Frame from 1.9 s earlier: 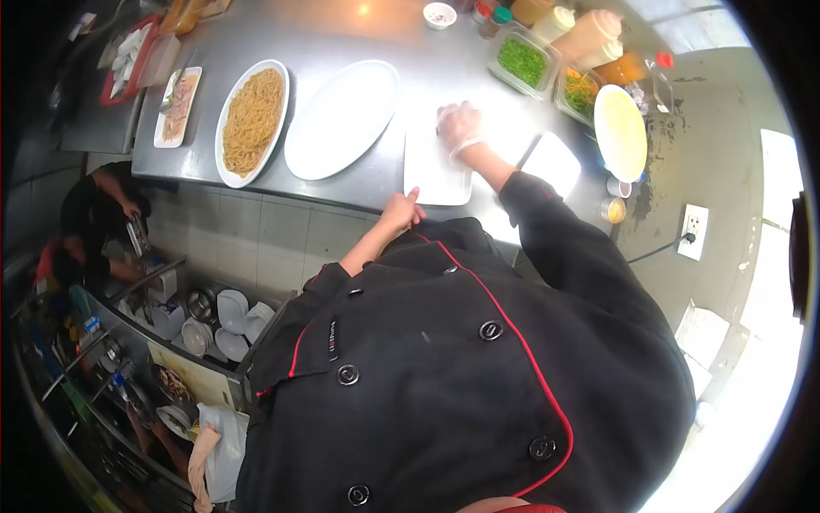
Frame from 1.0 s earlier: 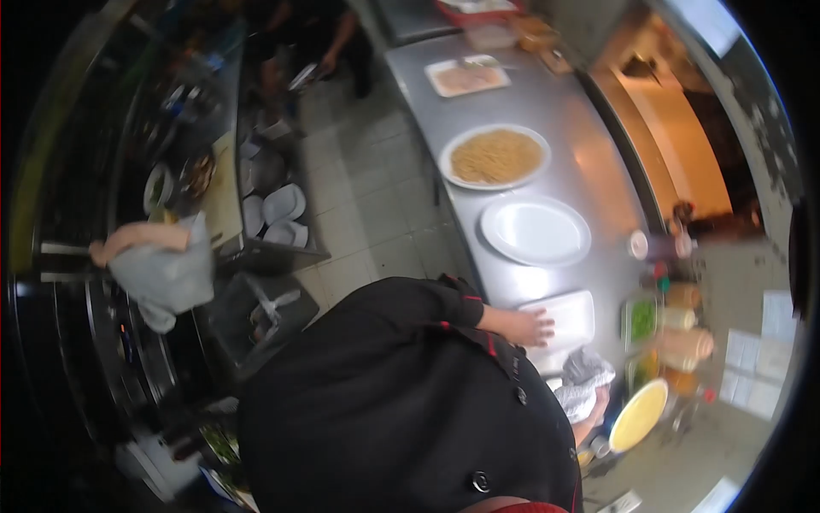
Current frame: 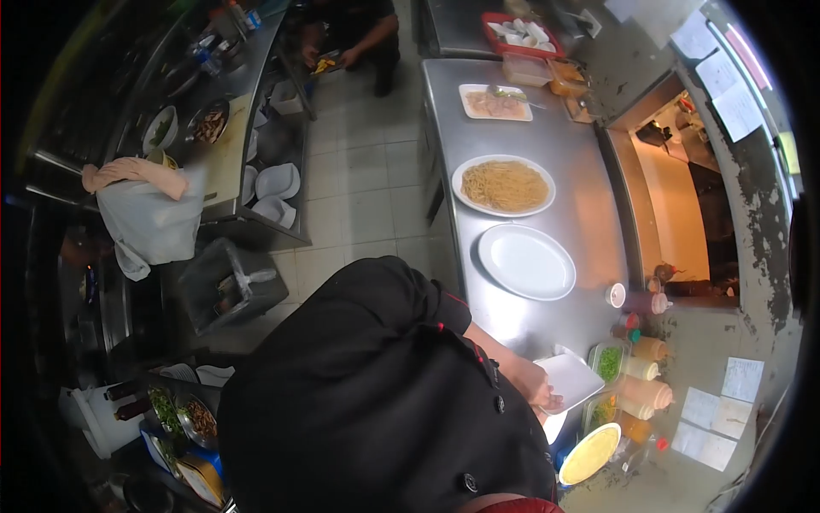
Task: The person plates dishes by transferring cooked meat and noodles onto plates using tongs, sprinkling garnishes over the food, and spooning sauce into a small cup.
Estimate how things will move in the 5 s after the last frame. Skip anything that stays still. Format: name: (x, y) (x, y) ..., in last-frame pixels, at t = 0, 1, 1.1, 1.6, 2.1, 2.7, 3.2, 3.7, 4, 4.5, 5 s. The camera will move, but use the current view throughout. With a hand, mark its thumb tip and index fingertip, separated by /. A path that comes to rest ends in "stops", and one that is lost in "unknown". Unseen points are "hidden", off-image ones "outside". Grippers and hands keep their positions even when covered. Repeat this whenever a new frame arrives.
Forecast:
white cloth towel: (584, 363) (527, 348) (510, 324) (439, 282) (414, 268) (420, 271) (417, 288) (424, 293) (434, 298) (466, 293) (436, 259)
white rectangular plate: (565, 381) (543, 360) stops
left hand: (533, 410)/(558, 401) (539, 331)/(551, 334) (509, 313)/(522, 307) (408, 273)/(424, 264) (385, 252)/(398, 239) (390, 271)/(408, 241) (402, 284)/(414, 267) (408, 275)/(429, 257) (402, 258)/(418, 252) (393, 252)/(405, 246) (343, 184)/(347, 197)
right hand: (571, 367)/(581, 361) (536, 360)/(551, 338) (523, 339)/(539, 319) (455, 317)/(460, 268) (452, 301)/(457, 250) (452, 306)/(455, 263) (420, 309)/(430, 287) (431, 328)/(440, 305) (456, 318)/(473, 283) (519, 322)/(538, 287) (537, 274)/(571, 235)

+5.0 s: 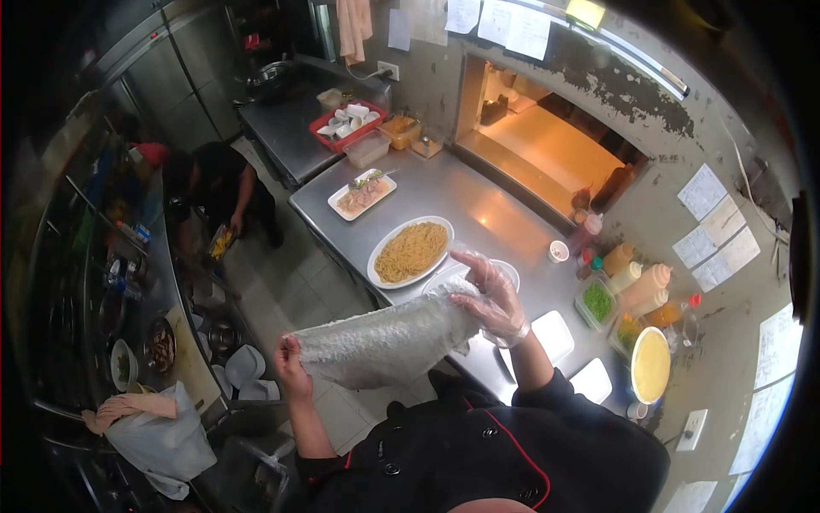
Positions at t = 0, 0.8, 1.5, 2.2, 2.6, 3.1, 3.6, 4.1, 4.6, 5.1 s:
white cloth towel: (382, 344) (340, 348) (249, 382) (311, 458) outside outside outside hidden hidden hidden
left hand: (289, 336)/(299, 344) (244, 359)/(245, 349) (271, 415)/(239, 416) (279, 471)/(272, 473) outside outside unknown
right hand: (452, 301)/(455, 257) (393, 315)/(388, 303) (195, 364)/(189, 369) (301, 470)/(286, 460) outside outside outside outside outside (354, 495)/(353, 493)

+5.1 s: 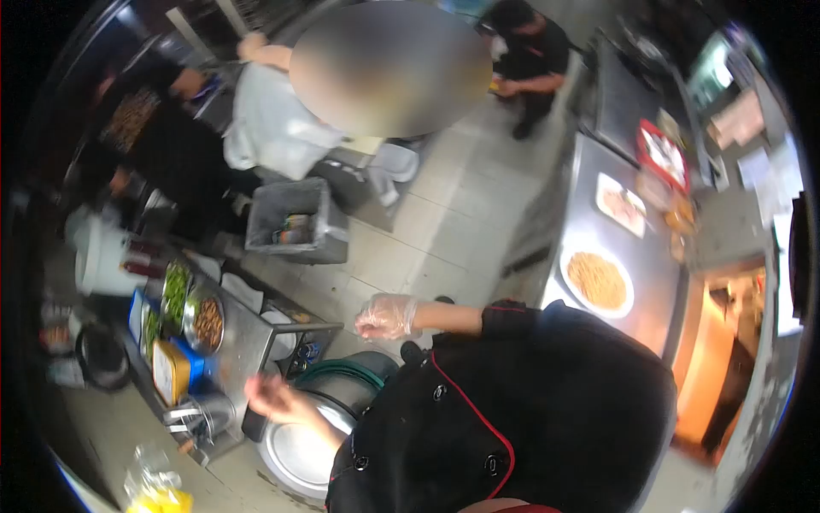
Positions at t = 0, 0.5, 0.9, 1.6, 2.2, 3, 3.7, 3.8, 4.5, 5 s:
white oval plate: (586, 340) (586, 340) (573, 350) (461, 279) (298, 422) (384, 460) (351, 443) (353, 438) (310, 434) (342, 263)
metal tongs: (184, 418) (184, 418) (184, 418) (184, 418) (184, 418) (171, 415) (159, 411) (161, 405) (185, 340) (419, 165)
left hand: (271, 380)/(254, 380) (398, 301)/(406, 301) (439, 303)/(447, 304) (425, 318)/(422, 322) (326, 450)/(317, 431) (411, 444)/(401, 451) (386, 444)/(377, 451) (389, 441)/(377, 448) (321, 472)/(315, 458) (321, 297)/(318, 288)
right hand: (365, 334)/(365, 331) (521, 317)/(522, 316) (596, 363)/(609, 360) (499, 305)/(499, 289) (270, 362)/(275, 354) (182, 433)/(180, 431) (154, 403)/(155, 401) (166, 371)/(166, 366) (212, 331)/(205, 322) (449, 167)/(445, 165)

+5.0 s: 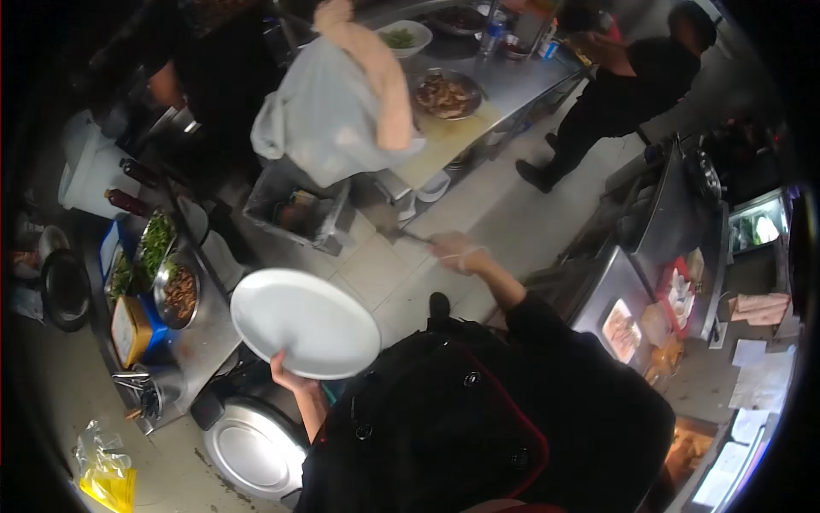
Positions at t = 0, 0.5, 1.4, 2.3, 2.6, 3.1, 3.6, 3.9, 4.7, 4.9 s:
white oval plate: (305, 323) (477, 220) (455, 115) (486, 86) (479, 91) (481, 90) (485, 90) (485, 90) (452, 110) (450, 119)
metal tongs: (407, 235) (504, 108) (480, 86) (491, 45) (483, 54) (496, 52) (491, 49) (484, 44) (481, 70) (471, 87)
grilled meat piece: hidden hidden hidden (460, 50) (459, 66) (463, 58) (471, 55) (464, 56) (412, 90) (408, 99)
left hand: (281, 351)/(281, 332) (453, 211)/(456, 212) (432, 115)/(433, 119) (449, 72)/(460, 78) (440, 81)/(453, 87) (445, 80)/(454, 86) (450, 83)/(464, 85) (447, 84)/(464, 85) (422, 111)/(417, 110) (419, 124)/(412, 122)
right hand: (434, 252)/(433, 245) (520, 124)/(523, 123) (501, 100)/(495, 94) (520, 52)/(516, 57) (515, 56)/(502, 51) (524, 56)/(513, 51) (513, 51)/(504, 47) (506, 43)/(491, 39) (501, 74)/(496, 74) (497, 88)/(492, 87)

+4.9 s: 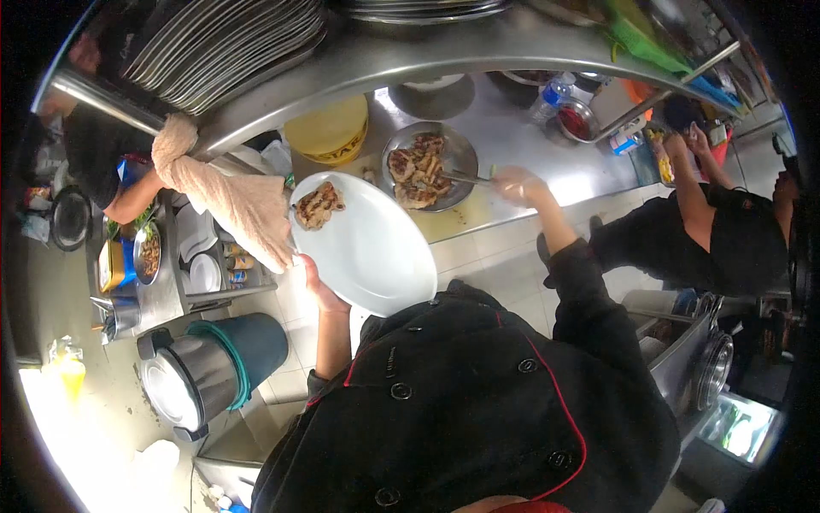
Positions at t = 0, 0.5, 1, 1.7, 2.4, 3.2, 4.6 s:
white oval plate: (363, 244) (358, 251) (361, 249) (406, 219) (406, 222) (352, 251) (382, 230)
metal tongs: (461, 177) (467, 180) (461, 170) (440, 171) (444, 146) (467, 178) (436, 189)
grilled meat piece: (318, 205) (312, 215) (317, 212) (374, 167) (373, 171) (311, 208) (338, 192)
grilled meat piece: (424, 155) (424, 155) (418, 158) (393, 191) (391, 188) (325, 223) (352, 202)
grilled meat piece: (419, 194) (419, 194) (419, 194) (419, 194) (419, 194) (419, 194) (385, 187)
left hand: (300, 256)/(320, 230) (296, 265)/(316, 240) (300, 260)/(322, 236) (339, 211)/(365, 197) (340, 214)/(371, 201) (288, 259)/(309, 237) (320, 233)/(350, 213)
right hand: (497, 189)/(495, 183) (495, 191)/(498, 191) (492, 182)/(493, 184) (490, 159)/(487, 161) (490, 140)/(475, 124) (492, 191)/(481, 180) (497, 217)/(478, 200)

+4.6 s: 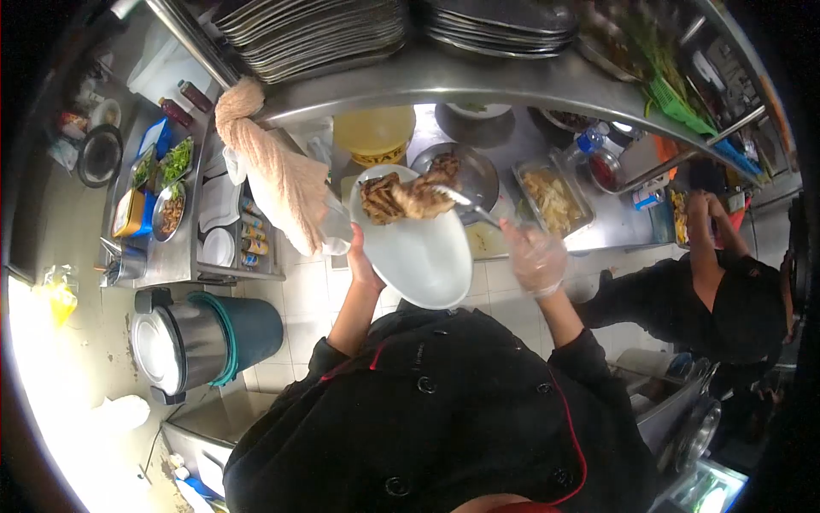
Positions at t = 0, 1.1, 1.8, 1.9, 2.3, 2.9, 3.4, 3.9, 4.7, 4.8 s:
white oval plate: (410, 236) (396, 250) (386, 251) (386, 250) (402, 245) (425, 237) (412, 240) (400, 243) stops
metal tongs: (470, 205) (489, 223) (452, 203) (455, 203) (490, 196) (470, 243) (503, 188) (470, 180) (471, 195) (469, 194)
grilled meat piece: (377, 192) (365, 205) (352, 209) (352, 209) (374, 198) (406, 184) (388, 191) (371, 199) stops
grilled meat piece: (386, 205) (378, 223) (366, 227) (366, 226) (386, 216) (416, 202) (399, 209) (384, 216) stops
grilled meat piece: (423, 196) (390, 243) (381, 246) (382, 246) (400, 237) (426, 223) (411, 229) (398, 235) stops
grilled meat piece: (434, 190) (434, 190) (428, 182) (433, 183) (457, 175) (422, 253) (410, 256) (402, 259) stops
grilled meat piece: (445, 164) (445, 164) (445, 164) (445, 164) (445, 164) (445, 164) (445, 164) (445, 164) (438, 178) (435, 179)
left hand: (353, 225)/(383, 214) (341, 243)/(363, 227) (329, 250)/(351, 232) (330, 249)/(352, 231) unknown
right hand: (520, 241)/(507, 222) (510, 248)/(507, 237) (471, 218)/(473, 224) (476, 221)/(477, 225) (521, 221)/(521, 218) (516, 241)/(515, 232) (538, 204)/(541, 206) (481, 191)/(485, 200) (487, 209)/(496, 222) (484, 204)/(492, 219)

